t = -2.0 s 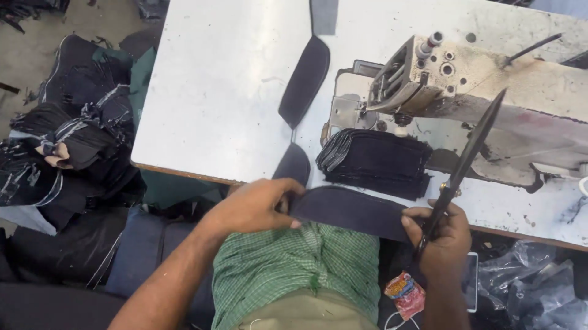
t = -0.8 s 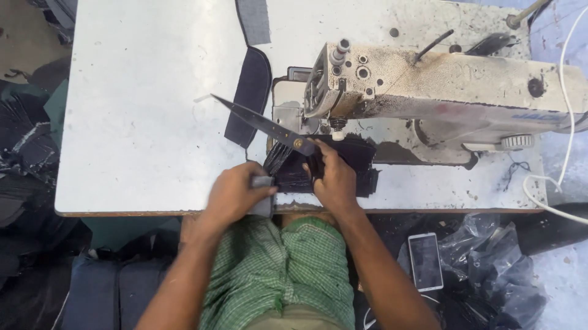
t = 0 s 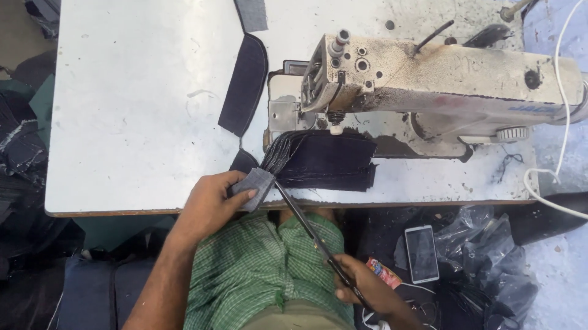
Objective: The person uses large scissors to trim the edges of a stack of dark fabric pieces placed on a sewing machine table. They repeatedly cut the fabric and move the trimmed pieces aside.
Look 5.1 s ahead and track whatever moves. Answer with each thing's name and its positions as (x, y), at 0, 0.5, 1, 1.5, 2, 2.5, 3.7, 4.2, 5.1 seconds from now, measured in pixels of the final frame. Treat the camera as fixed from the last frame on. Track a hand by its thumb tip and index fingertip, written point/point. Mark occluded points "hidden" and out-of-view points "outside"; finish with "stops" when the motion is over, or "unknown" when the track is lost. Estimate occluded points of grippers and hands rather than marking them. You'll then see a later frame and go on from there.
large black scissors: (318, 243) (317, 221) (352, 216) (353, 146) (280, 141) (321, 212) (261, 232) (262, 247) (271, 249)
stack of dark denim pieces: (323, 161) (323, 161) (323, 161) (323, 161) (321, 163) (332, 170) stops
chain of stitched denim pieces: (243, 92) (239, 101) (213, 145) (249, 95) (244, 94) (242, 98) (216, 116) (195, 178) (200, 186)
left hand: (254, 194)/(251, 184) (252, 228)/(253, 225) (220, 215)/(215, 209) (289, 173)/(278, 185) (274, 199)/(261, 197) (258, 194)/(258, 182) (215, 180)/(209, 182) (199, 192)/(195, 193) (202, 210)/(205, 206)
right hand: (334, 297)/(327, 263) (314, 263)/(320, 228) (338, 261)/(348, 227) (373, 175)/(375, 141) (300, 165)/(309, 139) (328, 265)/(319, 226) (285, 259)/(289, 233) (285, 270)/(288, 246) (290, 274)/(295, 249)

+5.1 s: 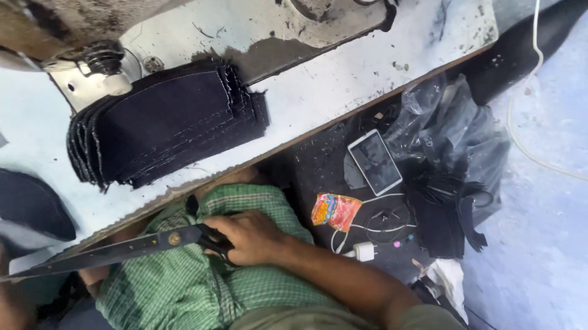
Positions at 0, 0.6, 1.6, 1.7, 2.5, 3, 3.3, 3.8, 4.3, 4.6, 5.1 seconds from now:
large black scissors: (169, 240) (139, 235) (288, 37) (262, 39) (116, 114) (261, 173) (240, 225) (211, 200) (260, 142) (234, 69) (198, 98)
stack of dark denim pieces: (165, 126) (165, 126) (165, 126) (165, 126) (156, 138) (143, 138) stops
chain of stitched denim pieces: (28, 206) (19, 165) outside outside outside outside outside outside outside outside outside
left hand: (48, 235)/(61, 224) (152, 329)/(155, 312) (98, 199)/(109, 204) (102, 164)/(108, 182) (94, 206)/(96, 195) (95, 210)/(100, 201) (93, 213)/(98, 203) (124, 280)/(138, 269) (72, 270)/(69, 242) (120, 204)/(123, 197) (107, 151)/(112, 171)
right hand: (208, 257)/(205, 225) (152, 317)/(151, 259) (271, 88)/(299, 50) (259, 79)/(286, 50) (183, 131)/(144, 94) (285, 227)/(286, 186) (267, 280)/(257, 239) (217, 257)/(215, 209) (253, 206)/(257, 158) (259, 96)/(259, 60) (243, 116)/(218, 80)

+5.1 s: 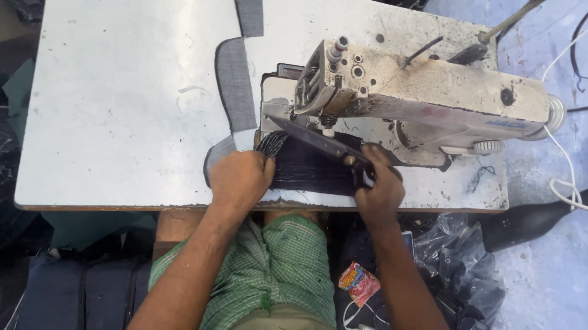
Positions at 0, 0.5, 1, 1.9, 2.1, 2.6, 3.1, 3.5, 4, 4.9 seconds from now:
large black scissors: (344, 154) (293, 136) (297, 143) (309, 245) (309, 242) (340, 213) (401, 151) (316, 163) (285, 146) (311, 238)
stack of dark denim pieces: (311, 163) (312, 164) (316, 174) (324, 178) (324, 178) (324, 178) (324, 178) (323, 178) (317, 176) (323, 176)
chain of stitched denim pieces: (235, 92) (237, 85) (214, 108) (230, 125) (228, 126) (246, 135) (255, 107) (251, 96) (235, 110) (235, 118)
left hand: (273, 159)/(261, 171) (281, 153)/(259, 148) (234, 203)/(231, 185) (238, 206)/(242, 204) (232, 210)/(237, 206) (243, 225)/(252, 223) (295, 180)/(281, 192) (282, 168)/(270, 186) (244, 198)/(242, 195) (243, 229)/(244, 226)
right hand: (360, 174)/(367, 151) (307, 158)/(315, 133) (310, 168)/(321, 139) (324, 295)/(312, 265) (316, 291)/(315, 265) (303, 262)/(321, 229) (373, 166)/(404, 158) (315, 179)/(335, 159) (291, 179)/(307, 149) (310, 284)/(317, 253)

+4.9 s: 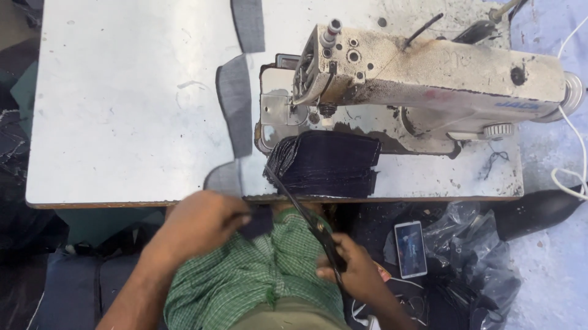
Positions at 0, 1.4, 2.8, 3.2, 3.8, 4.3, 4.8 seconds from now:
large black scissors: (317, 227) (286, 135) (316, 201) (420, 172) (323, 150) (293, 129) (324, 246)
chain of stitched denim pieces: (235, 108) (239, 103) (253, 118) (235, 133) (260, 79) (241, 100) (244, 102)
left hand: (248, 219)/(249, 216) (249, 196)/(239, 196) (273, 245)/(277, 243) (276, 240)/(266, 239) (285, 156)/(268, 175) (247, 191)/(243, 187) (251, 188)/(247, 192)
right hand: (317, 273)/(323, 242) (296, 162)/(310, 137) (299, 252)/(312, 219) (374, 206)/(398, 187) (325, 162)/(348, 147) (298, 162)/(316, 138) (342, 297)/(332, 264)

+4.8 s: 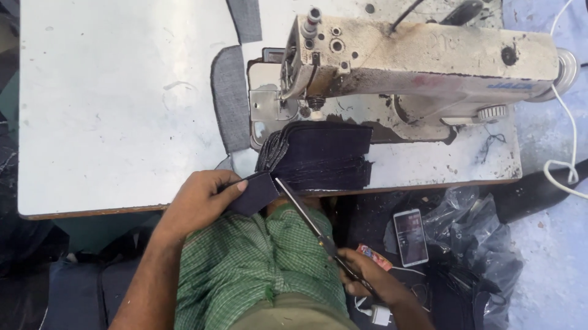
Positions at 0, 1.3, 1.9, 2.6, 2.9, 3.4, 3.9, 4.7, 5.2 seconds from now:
large black scissors: (323, 240) (418, 134) (271, 131) (319, 217) (317, 241) (306, 197) (416, 151) (268, 133) (310, 189)
chain of stitched denim pieces: (231, 101) (250, 90) (243, 79) (223, 114) (225, 115) (241, 112) (243, 102) (243, 84) (229, 108)
left hand: (244, 187)/(240, 191) (293, 192)/(285, 197) (270, 157)/(255, 176) (242, 196)/(241, 196) (243, 199)/(242, 199) (264, 231)/(256, 233) (282, 217)/(272, 219) (264, 177)/(247, 184) (243, 192)/(242, 190)
right hand: (343, 289)/(332, 257) (381, 152)/(410, 141) (284, 156)/(299, 133) (335, 271)/(326, 235) (331, 285)/(322, 253) (293, 247)/(300, 211) (382, 175)/(410, 162) (287, 157)/(297, 130) (313, 236)/(315, 198)

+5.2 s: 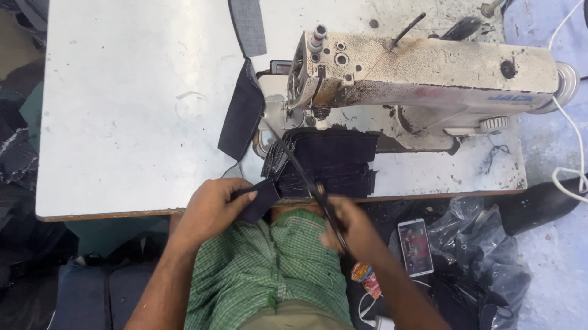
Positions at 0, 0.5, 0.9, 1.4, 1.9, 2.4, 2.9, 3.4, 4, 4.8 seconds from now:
large black scissors: (318, 193) (311, 228) (304, 205) (428, 155) (312, 169) (294, 143) (322, 248) (315, 216) (338, 235) (399, 142)
chain of stitched denim pieces: (241, 114) (244, 114) (254, 114) (248, 101) (241, 88) (242, 104) (243, 101) (235, 104) (228, 131) (265, 103)
left hand: (253, 196)/(252, 193) (253, 200)/(252, 197) (271, 242)/(265, 239) (288, 220)/(280, 219) (277, 175)/(271, 181) (257, 196)/(246, 198) (256, 197)/(249, 198) (257, 223)/(256, 218) (236, 198)/(239, 191) (293, 178)/(291, 164)
right hand: (321, 240)/(323, 202) (325, 275)/(323, 253) (292, 251)/(302, 213) (387, 178)/(416, 163) (318, 173)/(320, 153) (300, 178)/(314, 149) (338, 298)/(330, 265) (311, 259)/(320, 226) (322, 285)/(332, 248) (380, 163)/(406, 147)

